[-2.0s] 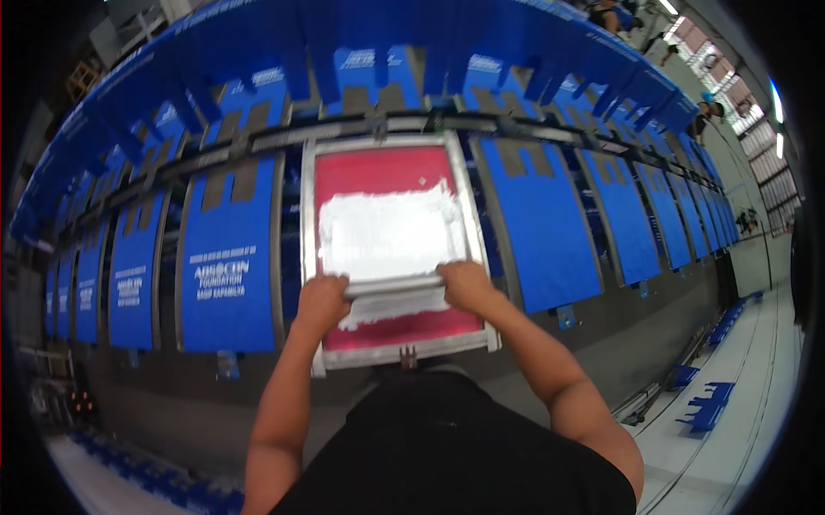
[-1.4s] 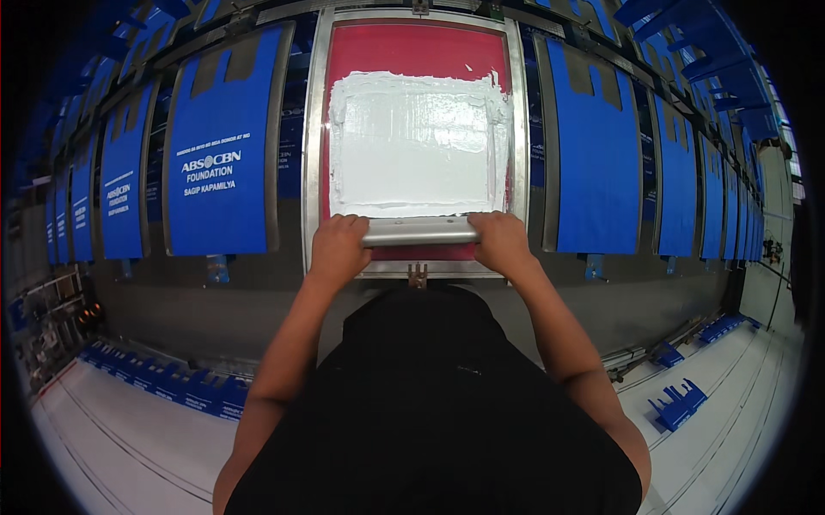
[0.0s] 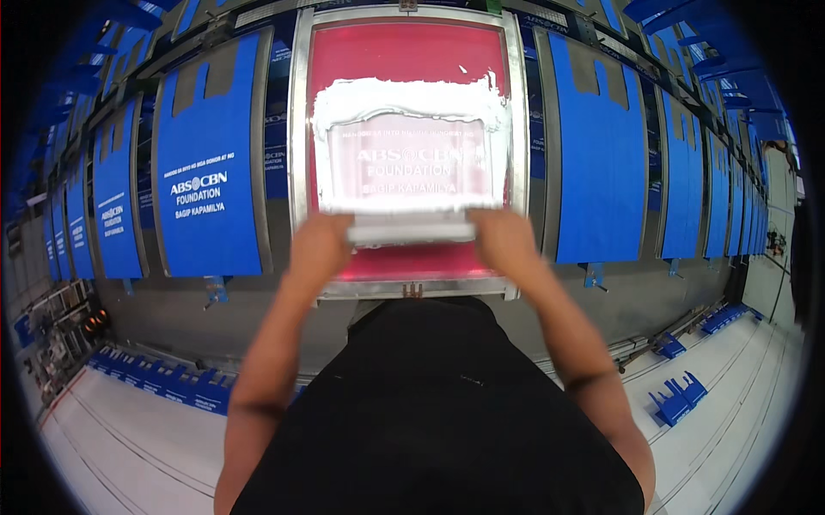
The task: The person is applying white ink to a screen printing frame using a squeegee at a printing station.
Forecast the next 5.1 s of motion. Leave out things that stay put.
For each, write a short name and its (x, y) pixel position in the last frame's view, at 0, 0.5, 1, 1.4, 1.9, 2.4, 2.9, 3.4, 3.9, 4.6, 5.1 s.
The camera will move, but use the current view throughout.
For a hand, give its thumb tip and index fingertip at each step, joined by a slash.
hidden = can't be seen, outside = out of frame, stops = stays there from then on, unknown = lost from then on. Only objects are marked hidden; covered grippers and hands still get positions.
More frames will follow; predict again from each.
aluminum-handled squeegee: (411, 228) (408, 170) (406, 102) (395, 72) (393, 115) (407, 230) (406, 192) (549, 196) (604, 201) (599, 200) (612, 230)
screen printing frame with red mesh: (409, 148) (409, 148) (409, 148) (409, 148) (401, 162) (407, 151) (409, 141) (541, 155) (598, 170) (590, 172) (592, 166)
left hand: (342, 244)/(348, 223) (349, 185)/(343, 164) (355, 119)/(346, 101) (400, 305)/(387, 310) (423, 310)/(421, 325) (418, 292)/(414, 312) (287, 227)/(276, 223) (422, 220)/(404, 205) (524, 221)/(505, 207) (525, 218)/(501, 205) (578, 236)/(578, 226)
right hand: (485, 237)/(473, 222) (482, 184)/(472, 169) (475, 112)/(465, 100) (476, 80)/(458, 62) (456, 129)/(434, 107) (483, 239)/(476, 213) (480, 203)/(482, 189) (608, 217)/(608, 203) (646, 215)/(645, 201) (645, 215)/(640, 201) (643, 238)/(636, 228)

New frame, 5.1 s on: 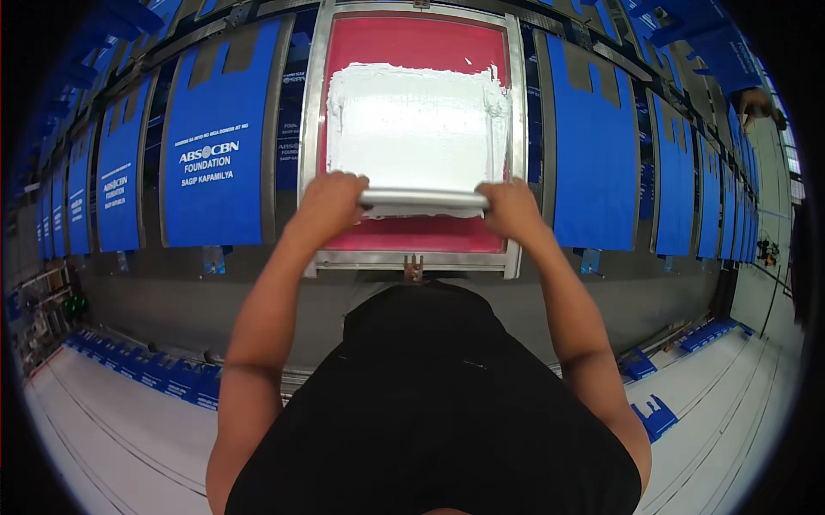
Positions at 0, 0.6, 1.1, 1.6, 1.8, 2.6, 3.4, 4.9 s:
aluminum-handled squeegee: (423, 200) (420, 204) (419, 219) (418, 214) (421, 169) (419, 109) (421, 225) (422, 217)
left hand: (357, 207)/(356, 195) (353, 220)/(356, 199) (360, 236)/(365, 219) (348, 227)/(356, 207) (358, 181)/(364, 165) (368, 117)/(361, 101) (358, 232)/(367, 214) (422, 274)/(419, 292)
right hand: (496, 212)/(484, 199) (492, 210)/(483, 196) (486, 228)/(475, 209) (491, 223)/(478, 208) (484, 182)/(474, 166) (486, 123)/(474, 107) (486, 237)/(474, 217) (462, 228)/(447, 211)

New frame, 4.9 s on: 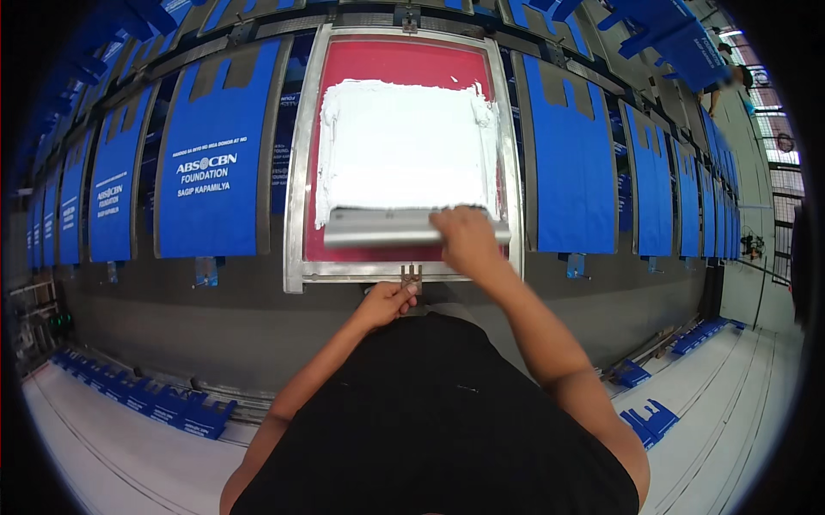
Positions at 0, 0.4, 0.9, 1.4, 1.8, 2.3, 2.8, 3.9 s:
aluminum-handled squeegee: (414, 228) (406, 212) (402, 179) (555, 195) (582, 205) (575, 193) (573, 214) (588, 242)
screen printing frame with red mesh: (407, 149) (401, 151) (403, 144) (552, 163) (583, 181) (580, 179) (581, 177) (579, 172)
left hand: (415, 286)/(412, 305) (403, 284)/(400, 298) (289, 211)/(280, 204) (451, 207)/(435, 197) (506, 221)/(489, 213) (507, 200)/(487, 193) (525, 218)/(504, 203) (558, 251)/(561, 238)
right hand: (453, 238)/(438, 221) (470, 223)/(474, 204) (464, 187)/(465, 176) (603, 211)/(600, 201) (620, 219)/(616, 209) (615, 205)/(611, 195) (614, 219)/(612, 206) (617, 251)/(612, 239)

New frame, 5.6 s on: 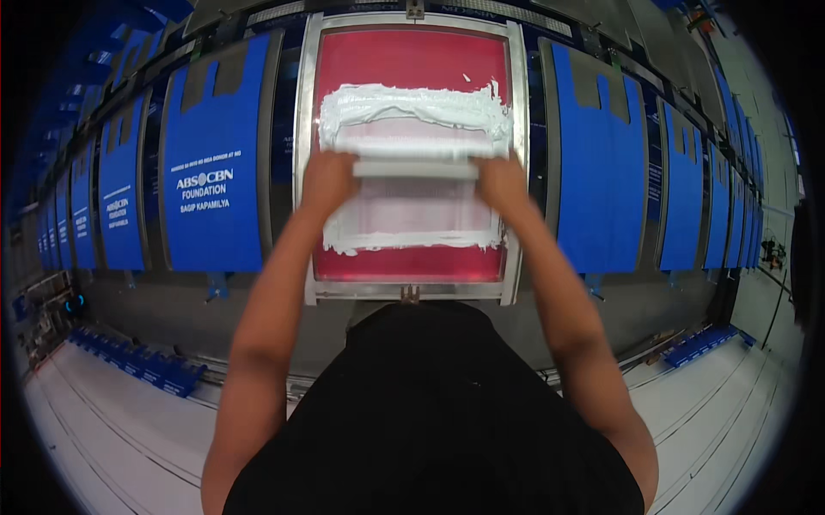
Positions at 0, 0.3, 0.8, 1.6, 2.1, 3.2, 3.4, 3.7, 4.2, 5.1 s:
aluminum-handled squeegee: (415, 167) (413, 231) (410, 106) (402, 105) (409, 240) (578, 209) (601, 214) (607, 219) (598, 199) (616, 194)
screen printing frame with red mesh: (412, 152) (412, 152) (412, 152) (414, 155) (411, 150) (563, 174) (590, 179) (599, 185) (591, 184) (590, 174)
left hand: (354, 188)/(353, 174) (346, 243)/(351, 228) (359, 126)/(347, 107) (421, 304)/(419, 322) (418, 293)/(412, 313) (475, 234)/(451, 218) (510, 230)/(490, 215) (516, 236)/(496, 222) (521, 214)/(497, 201) (584, 193)/(581, 183)
right hand: (485, 187)/(473, 172) (492, 240)/(475, 222) (485, 114)/(468, 100) (460, 109)/(440, 89) (467, 249)/(458, 228) (636, 234)/(635, 218) (647, 236)/(646, 222) (650, 230)/(647, 217) (642, 212)/(639, 200) (647, 208)/(645, 202)

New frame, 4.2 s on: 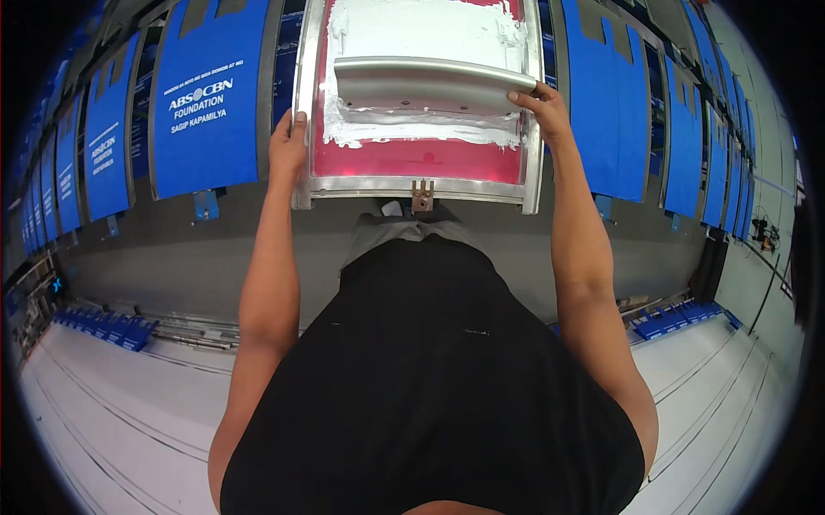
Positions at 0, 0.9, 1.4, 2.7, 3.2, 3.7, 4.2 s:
aluminum-handled squeegee: (434, 86) (435, 66) (431, 128) (426, 57) (428, 73) (427, 116) (430, 146)
left hand: (305, 113)/(296, 108) (366, 70)/(359, 60) (359, 145)/(358, 126) (363, 69)/(361, 57) (362, 81)/(363, 67) (355, 125)/(364, 107) (360, 150)/(370, 129)
right hand: (510, 96)/(512, 85) (514, 88)/(509, 80) (510, 145)/(499, 127) (495, 76)/(485, 65) (499, 89)/(487, 76) (500, 129)/(487, 108) (501, 156)/(487, 138)

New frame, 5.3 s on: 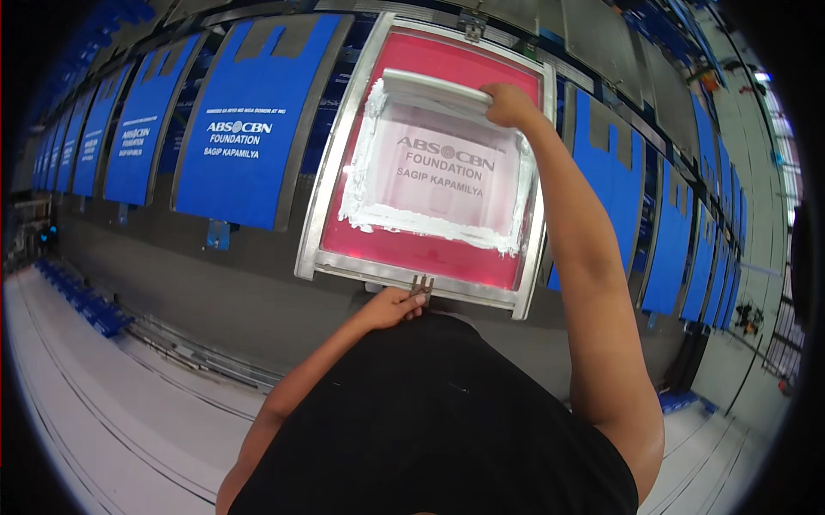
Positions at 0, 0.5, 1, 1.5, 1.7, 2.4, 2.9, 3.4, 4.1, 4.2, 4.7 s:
aluminum-handled squeegee: (446, 98) (427, 221) (439, 183) (499, 206) (568, 225) (595, 225) (594, 232) (602, 257) (597, 276) (592, 276) (603, 193)
screen printing frame with red mesh: (437, 160) (443, 146) (447, 150) (502, 166) (569, 191) (598, 208) stops
left hand: (424, 299)/(418, 313) (424, 284)/(412, 302) (355, 216)/(343, 222) (375, 216)/(361, 206) (463, 225)/(447, 212) (520, 228)/(501, 219) (527, 233)/(507, 223) (572, 251)/(575, 243) (564, 281)/(572, 266) (557, 281)/(565, 265) (581, 186)/(577, 174)
right hand: (496, 110)/(481, 92) (476, 240)/(472, 216) (496, 210)/(504, 198) (555, 228)/(557, 216) (609, 251)/(611, 239) (630, 242)/(628, 232) (627, 251)/(626, 240) (628, 274)/(624, 265) (623, 288)/(621, 276) (621, 291)/(617, 279) (628, 211)/(624, 201)

